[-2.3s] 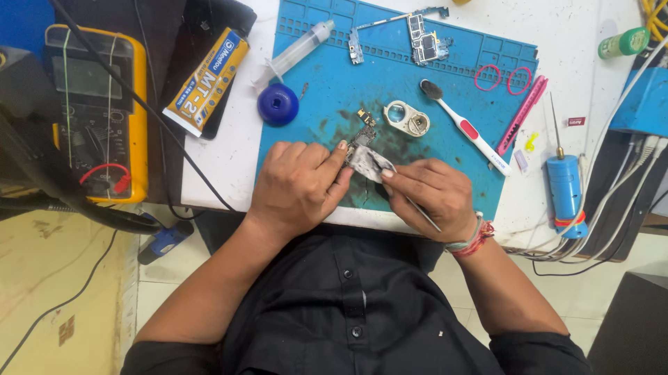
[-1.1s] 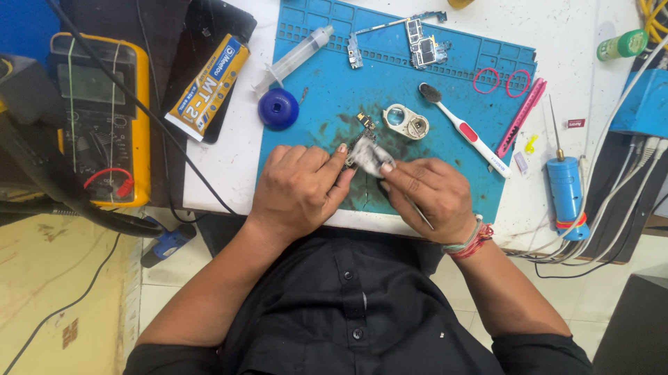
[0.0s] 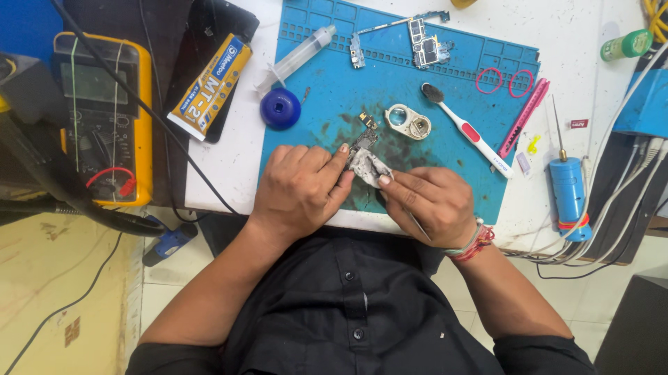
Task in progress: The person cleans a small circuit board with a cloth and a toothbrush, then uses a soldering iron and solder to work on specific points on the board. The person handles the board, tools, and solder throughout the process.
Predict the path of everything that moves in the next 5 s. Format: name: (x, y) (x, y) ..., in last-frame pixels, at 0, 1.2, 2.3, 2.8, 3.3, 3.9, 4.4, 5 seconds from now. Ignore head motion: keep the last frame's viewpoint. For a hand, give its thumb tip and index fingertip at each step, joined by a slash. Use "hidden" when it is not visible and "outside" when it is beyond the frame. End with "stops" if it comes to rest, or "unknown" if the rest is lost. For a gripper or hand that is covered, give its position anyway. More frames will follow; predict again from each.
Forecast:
stained white cloth: (368, 168) (374, 160) (366, 164) (388, 153) (384, 169) (366, 165) stops
metal tweezers: (409, 211) (411, 206) (408, 210) (432, 192) (431, 196) (412, 198) stops
left hand: (351, 174)/(346, 149) (350, 174)/(345, 149) (351, 176)/(346, 149) (347, 176)/(348, 149) (320, 156)/(339, 130) (329, 165)/(337, 142) stops
right hand: (392, 189)/(387, 172) (392, 185)/(387, 167) (384, 188)/(381, 168) (408, 177)/(409, 160) (406, 189)/(408, 175) (386, 191)/(386, 173) stops

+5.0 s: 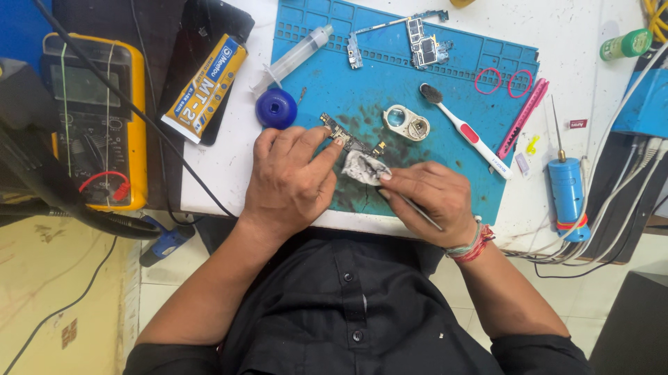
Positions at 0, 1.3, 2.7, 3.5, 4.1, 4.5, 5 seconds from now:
stained white cloth: (364, 169) (371, 167) (368, 165) (363, 168) (381, 164) (357, 221) (343, 160)
metal tweezers: (412, 204) (412, 211) (411, 209) (410, 212) (432, 205) (411, 234) (506, 131)
left hand: (329, 167)/(337, 142) (329, 168)/(337, 142) (330, 167)/(339, 140) (331, 168)/(339, 142) (328, 167)/(339, 138) (362, 225)/(369, 197) (314, 169)/(342, 156)
right hand: (388, 190)/(385, 175) (390, 192)/(388, 178) (390, 191)/(386, 175) (384, 192)/(382, 175) (409, 185)/(409, 173) (424, 219)/(388, 212) (463, 155)/(505, 130)

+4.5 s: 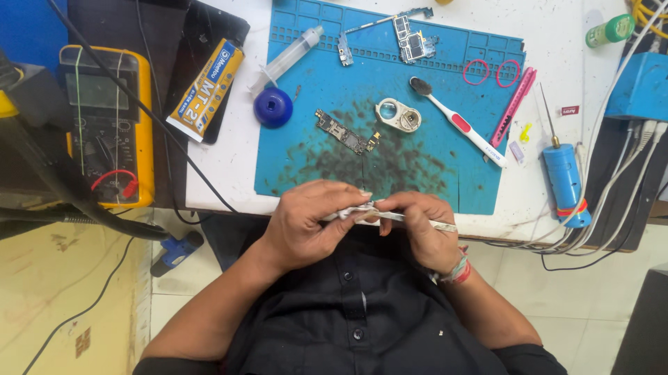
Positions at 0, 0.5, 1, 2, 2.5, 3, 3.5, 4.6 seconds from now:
stained white cloth: (352, 213) (335, 153) (357, 191) (403, 181) (495, 145) (482, 151) (443, 144) hidden
metal tweezers: (402, 218) (484, 111) (493, 92) stops
yellow bottle: (444, 1) (444, 1) (444, 1) (444, 1) (444, 1) (469, 2) (501, 16) (527, 73)
left hand: (357, 215)/(361, 187) (307, 162)/(334, 150) (354, 189)/(357, 183) (395, 178)/(395, 163) (442, 113)/(441, 77) (477, 38)/outside (446, 74)/(479, 64) (455, 111)/(456, 94)
right hand: (417, 208)/(384, 205) (452, 144)/(488, 116) (367, 203)/(362, 187) (420, 192)/(403, 175) (506, 148)/(486, 148) (500, 158)/(483, 155) (463, 150)/(446, 148) (445, 155)/(432, 160)

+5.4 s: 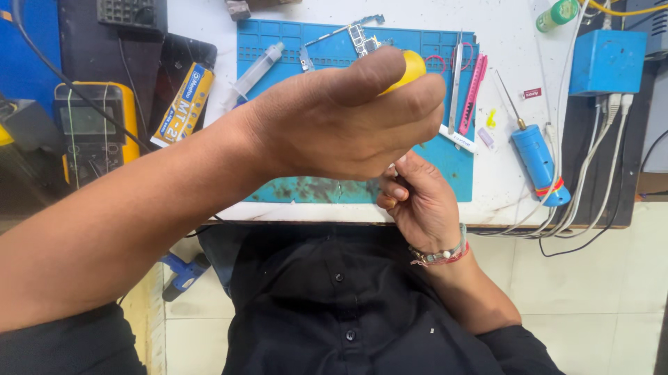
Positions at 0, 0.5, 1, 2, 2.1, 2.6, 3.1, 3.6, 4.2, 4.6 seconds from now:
small narrow circuit board: (313, 141) (313, 141) (313, 141) (287, 139) (293, 137) (289, 140) (296, 127) (294, 138) (291, 137) (288, 139)
stained white cloth: hidden (408, 155) (363, 162) (315, 151) (319, 149) (316, 147) (351, 142) (318, 136) (313, 132) (312, 129)
yellow bottle: (405, 70) (380, 7) (374, 5) outside stops
left hand: (371, 98)/(374, 100) (383, 27)/(375, 0) (347, 14)/outside (299, 162)/(303, 134) (299, 162)/(303, 136) (299, 162)/(302, 134) (308, 156)/(301, 132) (306, 154)/(303, 138) stops
right hand: (408, 156)/(396, 166) (422, 161)/(406, 161) (356, 179)/(358, 171) (316, 180)/(333, 174) (313, 179)/(328, 170) (317, 177)/(333, 174) (346, 159)/(351, 156) (327, 163)/(327, 150) (332, 162)/(332, 150) (328, 161)/(320, 142)

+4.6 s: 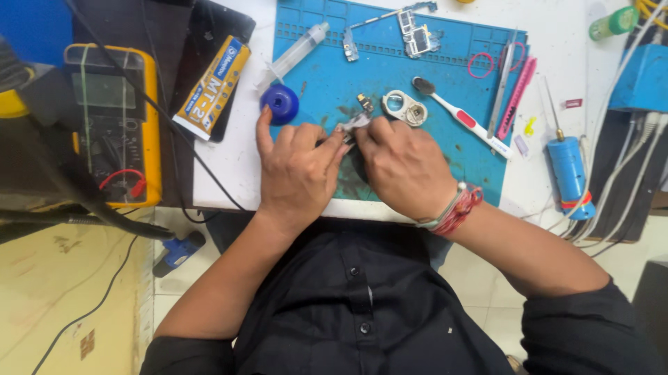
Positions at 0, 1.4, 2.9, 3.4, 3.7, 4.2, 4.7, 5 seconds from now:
small narrow circuit board: (348, 134) (352, 139) (360, 153) (360, 154) stops
stained white cloth: (357, 123) (365, 125) (482, 83) stops
white magnifying loupe: (405, 108) (405, 108) (378, 148) stops
left hand: (345, 151)/(346, 131) (345, 152)/(343, 131) (352, 174)/(352, 135) stops
right hand: (367, 157)/(362, 137) (366, 157)/(358, 121) (375, 161)/(396, 135) stops

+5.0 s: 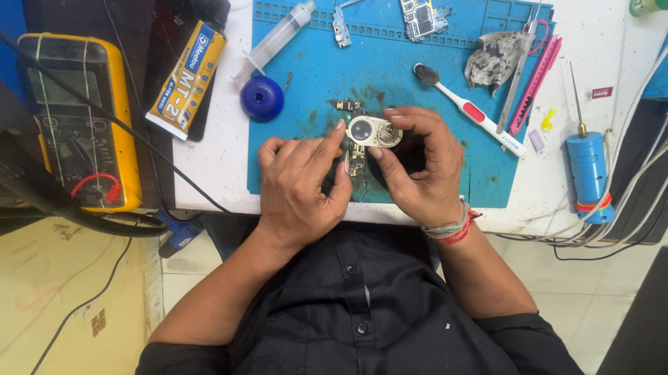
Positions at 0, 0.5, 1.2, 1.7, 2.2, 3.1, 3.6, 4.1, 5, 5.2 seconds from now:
small narrow circuit board: (355, 147) (354, 147) (355, 148) (355, 147) (356, 147) (357, 140) (358, 138) (353, 133) (347, 132) (347, 132)
white magnifying loupe: (375, 132) (374, 133) (375, 133) (376, 133) (376, 136) (418, 109) (393, 113) (393, 113) hidden hidden
left hand: (343, 166)/(341, 123) (342, 167)/(342, 124) (344, 167)/(344, 125) (344, 168)/(344, 125) (345, 166)/(345, 125) (358, 173)/(349, 127) (360, 176)/(355, 136) (359, 197)/(357, 163) outside (304, 317)/(315, 288)
right hand: (375, 146)/(395, 120) (373, 147)/(395, 119) (374, 148)/(395, 120) (375, 146)/(396, 118) (376, 148)/(396, 120) (416, 113)/(444, 88) unknown

